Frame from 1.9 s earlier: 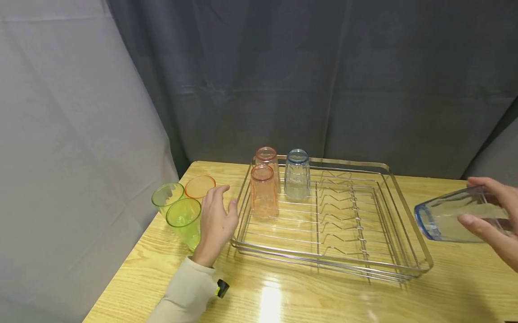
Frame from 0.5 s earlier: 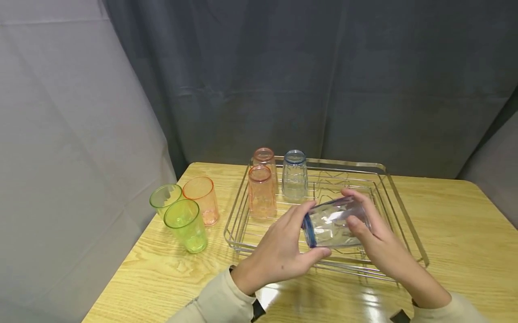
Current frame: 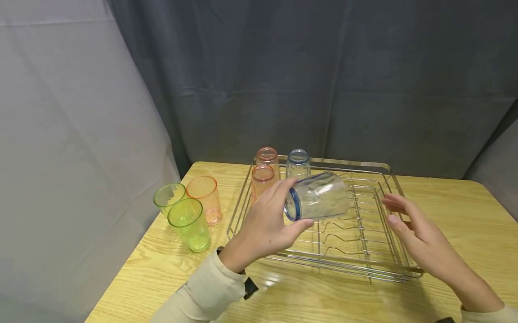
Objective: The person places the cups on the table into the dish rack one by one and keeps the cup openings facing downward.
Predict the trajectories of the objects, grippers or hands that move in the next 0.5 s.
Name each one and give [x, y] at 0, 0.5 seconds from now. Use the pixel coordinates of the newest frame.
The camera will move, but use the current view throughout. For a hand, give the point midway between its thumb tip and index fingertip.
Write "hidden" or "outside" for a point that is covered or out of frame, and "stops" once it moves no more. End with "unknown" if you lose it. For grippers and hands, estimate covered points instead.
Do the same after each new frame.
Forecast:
clear blue plastic cup: [318, 197] [332, 170]
left hand: [314, 198] [327, 164]
right hand: [387, 204] [409, 210]

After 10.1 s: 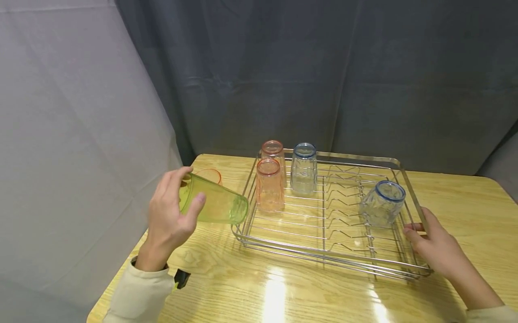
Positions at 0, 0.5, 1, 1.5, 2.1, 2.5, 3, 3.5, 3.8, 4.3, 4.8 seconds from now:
tall green plastic cup: [214, 201] [255, 196] [289, 193] [318, 197] [316, 198] [322, 198] [331, 200] [332, 202] [339, 198] [336, 196] [327, 182]
left hand: [208, 181] [243, 176] [274, 169] [300, 172] [299, 173] [302, 174] [307, 174] [294, 178] [261, 187] [252, 195] [253, 199]
right hand: [413, 212] [413, 213] [413, 213] [414, 213] [420, 205] [378, 200] [347, 205] [354, 206] [362, 201] [361, 193] [342, 173]

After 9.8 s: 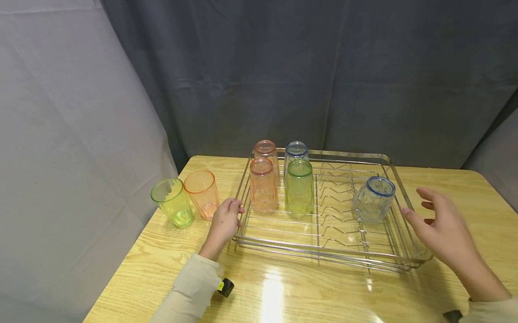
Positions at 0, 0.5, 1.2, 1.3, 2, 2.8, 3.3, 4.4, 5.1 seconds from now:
tall orange plastic cup: [203, 194] [203, 194] [203, 194] [203, 194] [203, 194] [208, 195] [209, 197] [205, 175] [224, 187]
left hand: [248, 201] [248, 200] [245, 196] [243, 195] [219, 165] [223, 174] [224, 177] [212, 156] [213, 166]
right hand: [413, 196] [414, 205] [413, 208] [413, 208] [411, 209] stops

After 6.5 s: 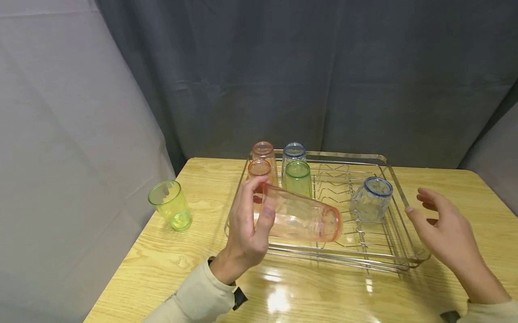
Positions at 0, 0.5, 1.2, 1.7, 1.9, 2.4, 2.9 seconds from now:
tall orange plastic cup: [302, 214] [310, 214] [315, 216] [321, 212] [327, 210] [310, 202] [284, 202]
left hand: [277, 189] [282, 189] [285, 190] [267, 186] [248, 185] [241, 194] [242, 197]
right hand: [413, 196] [352, 207] [338, 217] [350, 215] [354, 211] [334, 198] [298, 196]

